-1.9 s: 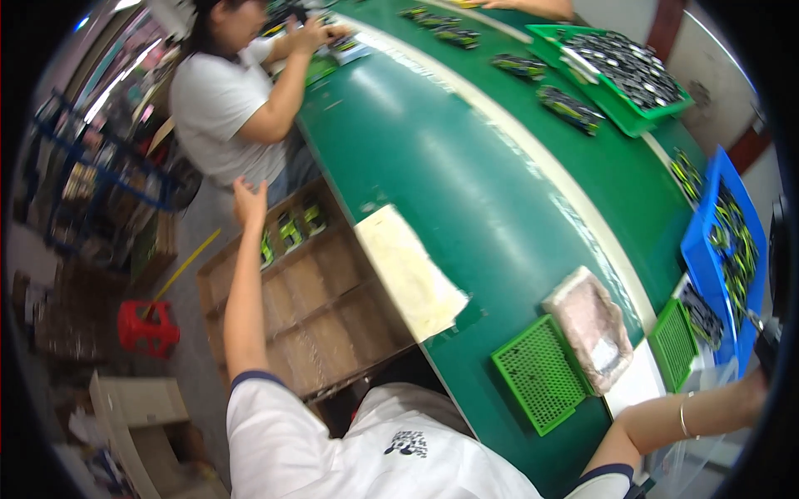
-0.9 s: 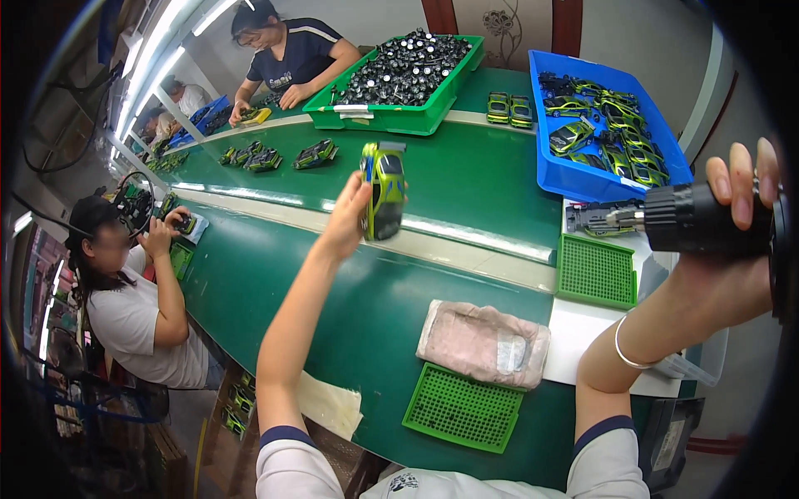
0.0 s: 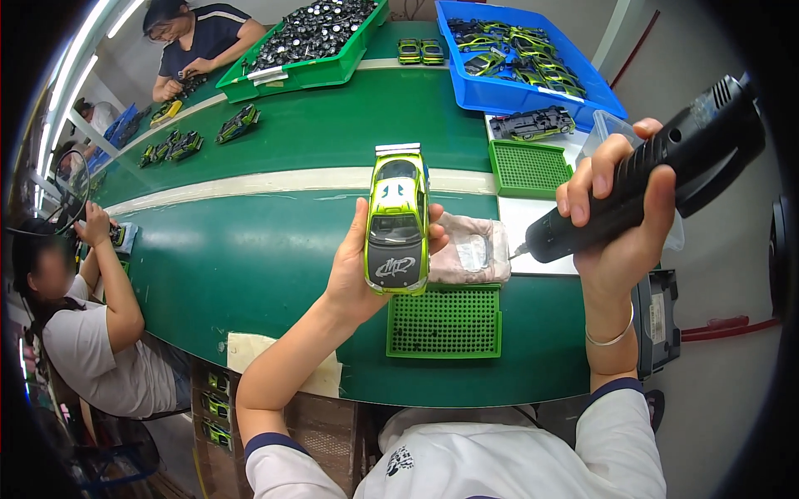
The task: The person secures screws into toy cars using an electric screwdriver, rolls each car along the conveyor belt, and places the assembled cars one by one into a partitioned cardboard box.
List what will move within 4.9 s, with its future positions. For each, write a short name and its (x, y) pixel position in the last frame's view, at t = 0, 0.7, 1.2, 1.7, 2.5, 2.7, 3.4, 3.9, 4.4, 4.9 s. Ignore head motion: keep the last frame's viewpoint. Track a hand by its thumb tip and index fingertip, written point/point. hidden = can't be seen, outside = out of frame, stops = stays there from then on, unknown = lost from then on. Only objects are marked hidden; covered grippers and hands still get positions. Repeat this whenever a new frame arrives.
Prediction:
black electric screwdriver: (643, 172) (650, 221) (651, 219) (645, 220) (592, 242) (587, 242) (576, 261) (394, 138) (380, 148) (369, 144)
lime green and black toy car: (397, 221) (436, 241) (430, 244) (431, 244) (439, 242) (439, 243) (432, 244) (440, 247) stops
left hand: (354, 198)/(422, 192) (434, 269)/(444, 240) (449, 273)/(476, 245) (461, 275)/(486, 243) (440, 270)/(456, 217) (433, 273)/(447, 210) (389, 272)/(400, 209) (400, 276)/(406, 216) (400, 274)/(403, 218) (399, 275)/(400, 223)
right hand: (667, 172)/(628, 121) (709, 274)/(636, 156) (704, 273)/(621, 153) (684, 280)/(608, 166) (594, 305)/(538, 215) (590, 306)/(535, 218) (591, 354)/(555, 217) (411, 165)/(379, 126) (375, 162)/(374, 130) (339, 173)/(346, 144)

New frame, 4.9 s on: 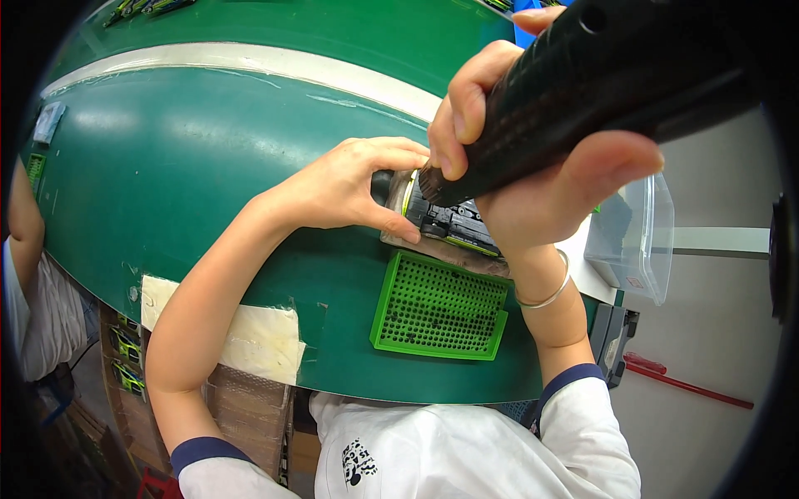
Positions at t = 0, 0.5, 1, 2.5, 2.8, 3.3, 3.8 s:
black electric screwdriver: (587, 87) (589, 127) (604, 242) (700, 257) (716, 255) (692, 226) (692, 216)
lime green and black toy car: (456, 217) (457, 216) (448, 203) (457, 213) (471, 217) (469, 218) hidden
left hand: (409, 239)/(423, 168) (411, 240)/(433, 169) (412, 239)/(437, 167) (453, 260)/(463, 231) (443, 246)/(474, 221) (438, 247)/(470, 222) unknown
right hand: (521, 93)/(497, 44) (659, 263)/(588, 49) (670, 389)/(648, 160) (700, 387)/(713, 191) (721, 324)/(692, 179) (692, 292)/(637, 166) (688, 294)/(625, 161)

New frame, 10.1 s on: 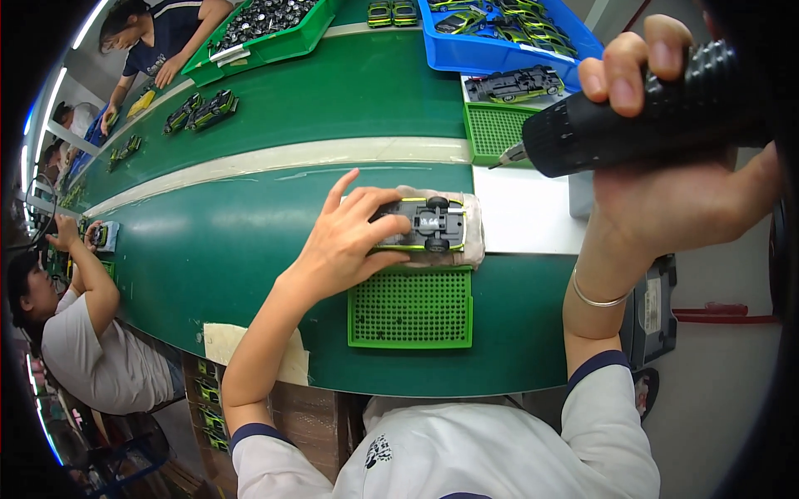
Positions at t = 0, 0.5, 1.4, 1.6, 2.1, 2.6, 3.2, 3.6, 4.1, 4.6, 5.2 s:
black electric screwdriver: (643, 119) (603, 233) (566, 237) (571, 267) (293, 118) (294, 120) (374, 96) (359, 106) (316, 124) (328, 124) (339, 118)
lime green and black toy car: (409, 225) (405, 225) (392, 226) (381, 228) (372, 231) (364, 231) (355, 234) stops
left hand: (394, 257)/(399, 229) (391, 246)/(391, 223) (348, 268)/(348, 179) (353, 257)/(361, 192) (358, 259)/(359, 197) (358, 259)/(358, 199) (353, 241)/(354, 235) (356, 250)/(345, 241) (342, 254)/(333, 243) (345, 234)/(339, 230) (351, 242)/(340, 245)

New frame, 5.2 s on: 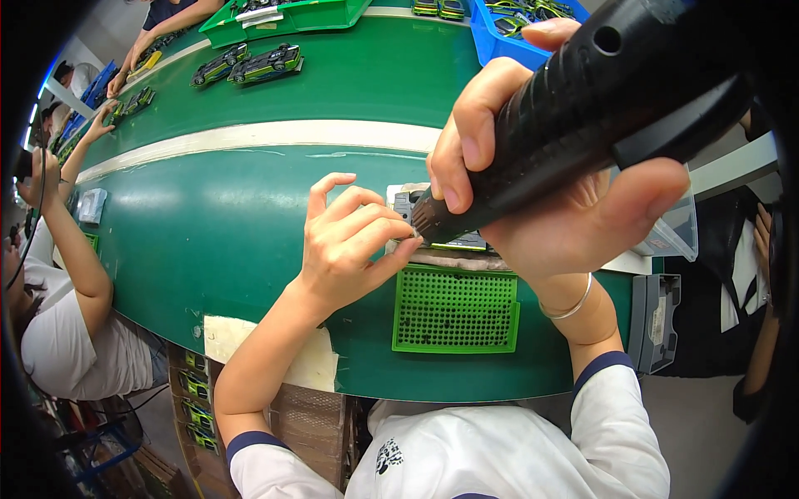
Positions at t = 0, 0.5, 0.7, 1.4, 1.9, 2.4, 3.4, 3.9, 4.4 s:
black electric screwdriver: (581, 112) (540, 98) (493, 76) (447, 107) (553, 245) (542, 240) (672, 164) (653, 152) (650, 150)
lime green and black toy car: (449, 226) (449, 226) (444, 226) (430, 228) (434, 225) (435, 224) (465, 221) stops
left hand: (410, 235)/(400, 237) (414, 249)/(397, 184) (412, 254)/(404, 188) (414, 253)/(406, 193) (415, 247)/(411, 185) (411, 248)/(410, 184) (401, 258)/(408, 189) stops
right hand: (601, 175)/(516, 71) (663, 193)/(464, 24) (497, 158)/(414, 39) (510, 185)/(388, 83) (608, 379)/(496, 168) (660, 386)/(540, 146) (703, 239)/(609, 110) (671, 228)/(580, 117) (663, 229)/(573, 118)

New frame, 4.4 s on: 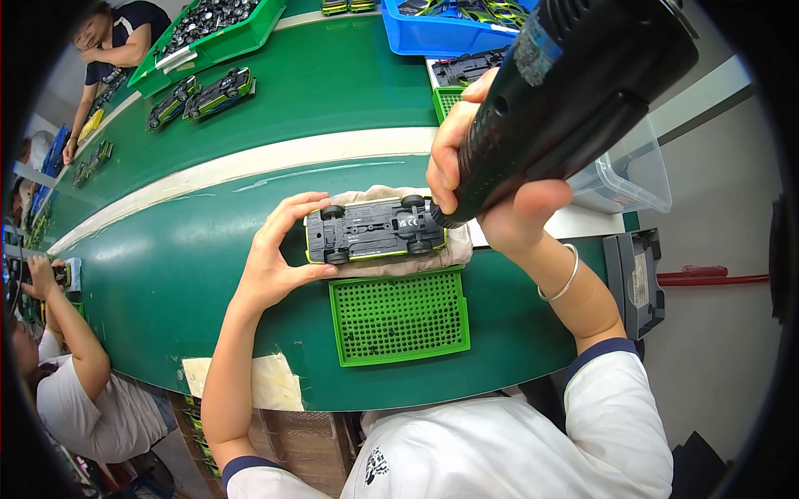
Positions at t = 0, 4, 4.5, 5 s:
black electric screwdriver: (559, 100) (699, 107) (675, 121) (693, 127)
lime green and black toy car: (220, 94) (245, 96) (274, 178) (341, 167)
left hand: (338, 273)/(330, 204) (233, 83)/(241, 77) (191, 198)/(264, 141) (323, 231)/(295, 177)

